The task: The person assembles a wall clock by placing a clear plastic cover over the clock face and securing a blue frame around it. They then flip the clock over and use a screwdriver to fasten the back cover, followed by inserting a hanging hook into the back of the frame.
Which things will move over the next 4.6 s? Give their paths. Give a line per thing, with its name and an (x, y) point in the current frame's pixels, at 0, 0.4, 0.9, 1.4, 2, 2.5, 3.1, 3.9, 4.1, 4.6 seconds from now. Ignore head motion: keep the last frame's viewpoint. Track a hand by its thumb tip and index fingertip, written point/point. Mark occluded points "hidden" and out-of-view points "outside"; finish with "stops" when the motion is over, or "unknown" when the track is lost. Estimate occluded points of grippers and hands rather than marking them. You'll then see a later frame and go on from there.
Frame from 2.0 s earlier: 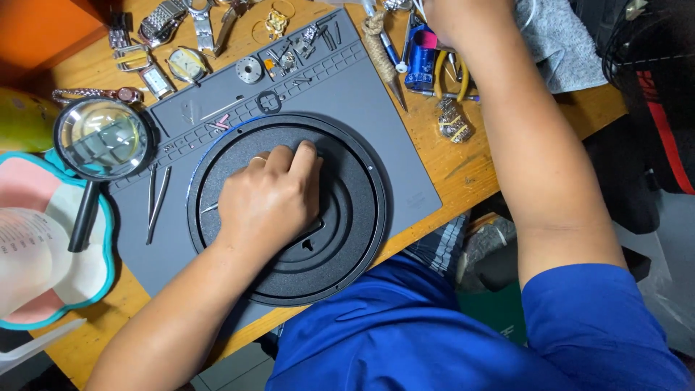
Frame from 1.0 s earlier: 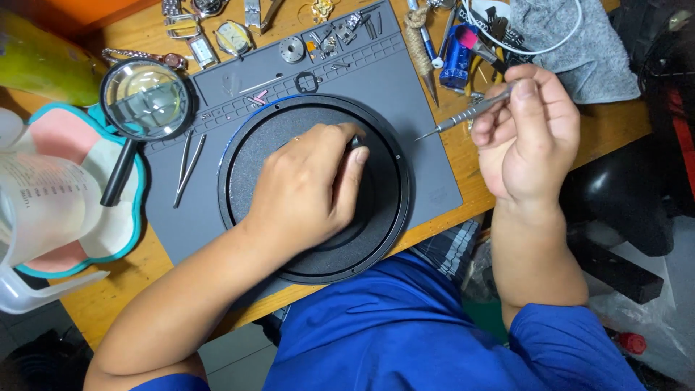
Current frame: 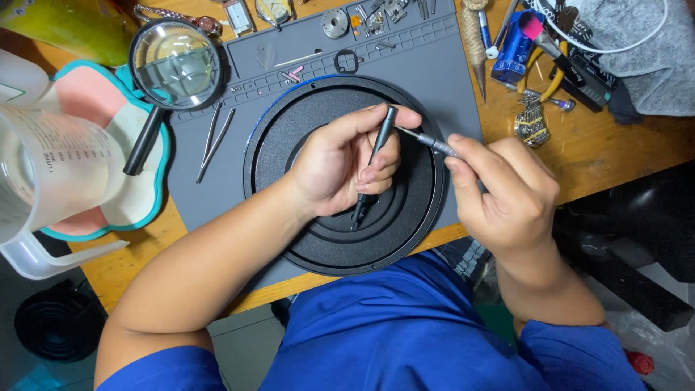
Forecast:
dark gray stylus pen body: (371, 167) (372, 164) (375, 163) (379, 172) (377, 176) (373, 177) (364, 183) (360, 185) stops
small dark gray pen end cap: (392, 112) (391, 112) (396, 112) (404, 120) (400, 124) (398, 122) (390, 113) (378, 106) (391, 116) (384, 110)
silver precision screwdriver: (443, 148) (439, 141) (440, 146) (451, 151) (445, 158) (441, 155) (419, 143) (400, 142) (422, 142) (407, 144)
left hand: (381, 111)/(418, 122) (381, 111)/(419, 118) (387, 113)/(424, 117) (398, 138)/(428, 115) (396, 142)/(427, 118) (395, 141)/(425, 118) (385, 117)/(415, 123) (372, 109)/(404, 113) (387, 119)/(416, 123) (380, 113)/(411, 117)
right hand: (456, 153)/(455, 139) (454, 147)/(450, 133) (453, 153)/(452, 137) (463, 155)/(463, 146) (455, 167)/(456, 151) (450, 162)/(454, 149) (438, 152)/(432, 155) (409, 157)/(407, 152) (448, 155)/(435, 153) (421, 158)/(413, 150)

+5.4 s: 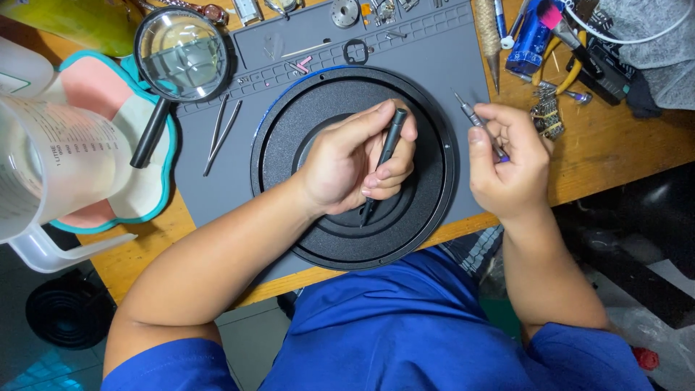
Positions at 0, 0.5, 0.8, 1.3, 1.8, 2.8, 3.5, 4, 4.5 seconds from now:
dark gray stylus pen body: (381, 166) (381, 165) (385, 176) (351, 201) (341, 182) (362, 161) (361, 158) (357, 152) (359, 151)
small dark gray pen end cap: (400, 115) (402, 118) (406, 131) (376, 193) (367, 170) (375, 153) (375, 102) stops
silver precision screwdriver: (481, 127) (471, 121) (466, 119) (430, 109) (430, 109) hidden (445, 115) (406, 149) (405, 139)
left hand: (387, 106)/(416, 129) (388, 107)/(417, 133) (393, 112)/(419, 148) (358, 210)/(369, 198) (359, 182)/(368, 186) (364, 165)/(379, 181) (368, 106)/(386, 116) (360, 101)/(384, 110) (362, 104)/(388, 113)
right hand: (481, 124)/(479, 109) (473, 118)/(472, 100) (465, 124)/(460, 104) (377, 195)/(367, 181) (373, 171)/(365, 159) (388, 145)/(383, 146) (458, 132)/(452, 96) (421, 166)/(408, 137) (426, 154)/(410, 125)

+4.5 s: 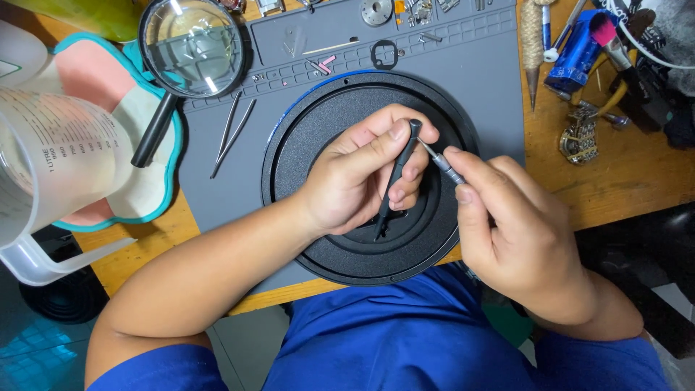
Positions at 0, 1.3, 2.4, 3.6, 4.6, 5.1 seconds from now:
dark gray stylus pen body: (395, 179) (374, 197) (384, 180) (432, 211) (415, 209) (406, 209)
small dark gray pen end cap: (415, 126) (385, 119) (390, 115) (446, 186) (498, 135) (508, 165)
silver precision screwdriver: (451, 173) (405, 161) (479, 176) (467, 98) stops
left hand: (404, 128)/(431, 139) (380, 123)/(401, 146) (377, 116)/(414, 129) (428, 195)/(453, 176) (417, 164)/(433, 169) (430, 230)/(430, 201)
right hand: (468, 187)/(452, 152) (419, 179)/(406, 158) (487, 186)/(486, 159) (454, 192)/(446, 170) (516, 128)/(476, 133) (524, 165)/(500, 149)

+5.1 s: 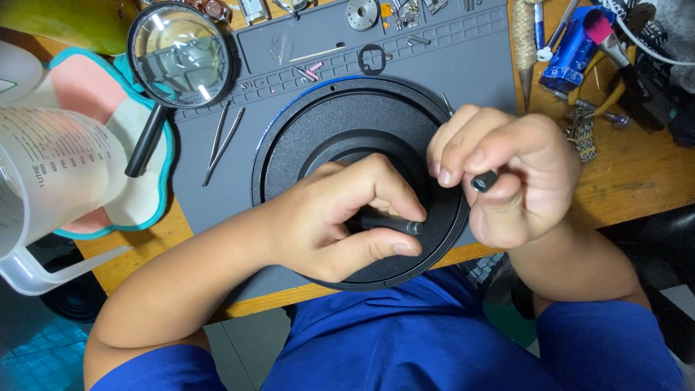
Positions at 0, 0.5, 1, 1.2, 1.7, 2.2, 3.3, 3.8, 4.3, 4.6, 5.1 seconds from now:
dark gray stylus pen body: (384, 224) (410, 215) (412, 214) (409, 210) (414, 196) (413, 188) (409, 175) (361, 172) (367, 158) (389, 160) hidden
small dark gray pen end cap: (484, 181) (481, 267) (473, 270) (467, 263) (453, 241) (449, 229) (451, 200) (464, 148) (461, 130) stops
left hand: (408, 247)/(409, 216) (419, 227)/(423, 192) (415, 229)/(424, 196) (415, 225)/(424, 191) (423, 206)/(421, 173) (422, 192)/(412, 170) (417, 177)/(408, 157) (410, 168)/(406, 157) (378, 152)/(409, 147) (408, 161)/(393, 147) (378, 168)/(399, 144)
right hand: (499, 182)/(478, 164) (500, 285)/(480, 251) (491, 290)/(485, 251) (485, 285)/(482, 248) (470, 259)/(468, 225) (464, 245)/(457, 213) (462, 204)/(452, 182) (472, 149)/(458, 139) (474, 125)/(444, 131) stops

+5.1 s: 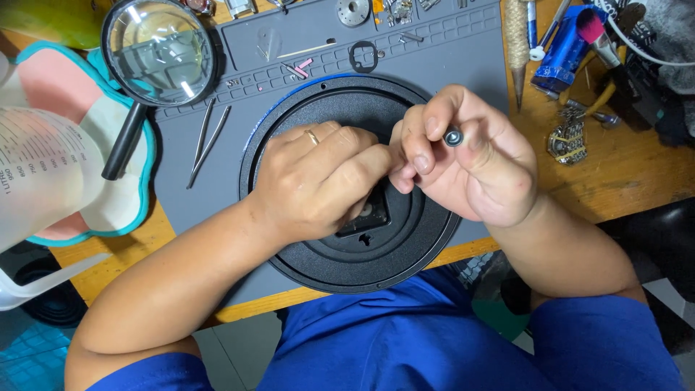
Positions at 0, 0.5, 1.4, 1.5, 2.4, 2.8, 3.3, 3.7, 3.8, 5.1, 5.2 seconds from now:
dark gray stylus pen body: hidden hidden (383, 150) (384, 150) (394, 164) (393, 203) (390, 228) (392, 217) (391, 215) (397, 194) (395, 192)
small dark gray pen end cap: (453, 137) (454, 132) (453, 182) (456, 182) (438, 197) (446, 247) (441, 278) (443, 264) (443, 261) (418, 198) (417, 196)
left hand: (369, 179)/(390, 151) (378, 161)/(389, 151) (390, 158)/(383, 121) (389, 157)/(383, 121) (398, 170)/(397, 128) (396, 216)/(409, 162) (389, 245)/(416, 185) (395, 227)/(411, 172) (396, 225)/(409, 170) (398, 200)/(403, 158) (392, 198)/(401, 154)
right hand: (464, 133)/(435, 138) (470, 127)/(438, 136) (460, 188)/(455, 153) (459, 189)/(458, 151) (447, 206)/(447, 179) (461, 259)/(457, 229) (457, 293)/(455, 265) (455, 279)/(457, 251) (454, 271)/(455, 247) (426, 209)/(424, 186) (424, 208)/(425, 183)

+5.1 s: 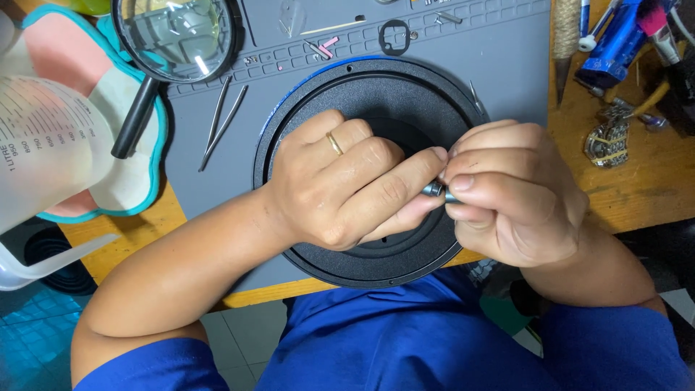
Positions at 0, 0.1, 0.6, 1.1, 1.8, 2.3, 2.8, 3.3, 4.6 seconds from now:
dark gray stylus pen body: (431, 190) (430, 188) (429, 178) (424, 160) (423, 157) (420, 154) (417, 147) (420, 148) (511, 294)
small dark gray pen end cap: (453, 195) (451, 193) (446, 181) (442, 158) (438, 154) (432, 151) (440, 144) (440, 145) (603, 326)
left hand: (433, 198)/(440, 150) (427, 195)/(438, 145) (424, 183)/(438, 135) (404, 153)/(427, 116) (402, 150)/(423, 113) (405, 144)/(420, 117) (418, 156)/(428, 115) (418, 157)/(418, 124) (479, 292)/(510, 276)
right hand: (462, 209)/(460, 182) (459, 208)/(461, 180) (454, 195)/(458, 171) (448, 164)/(448, 146) (438, 159)/(442, 145) (429, 153)/(440, 143) (445, 177)/(445, 111) (433, 162)/(459, 105) (519, 372)/(547, 243)

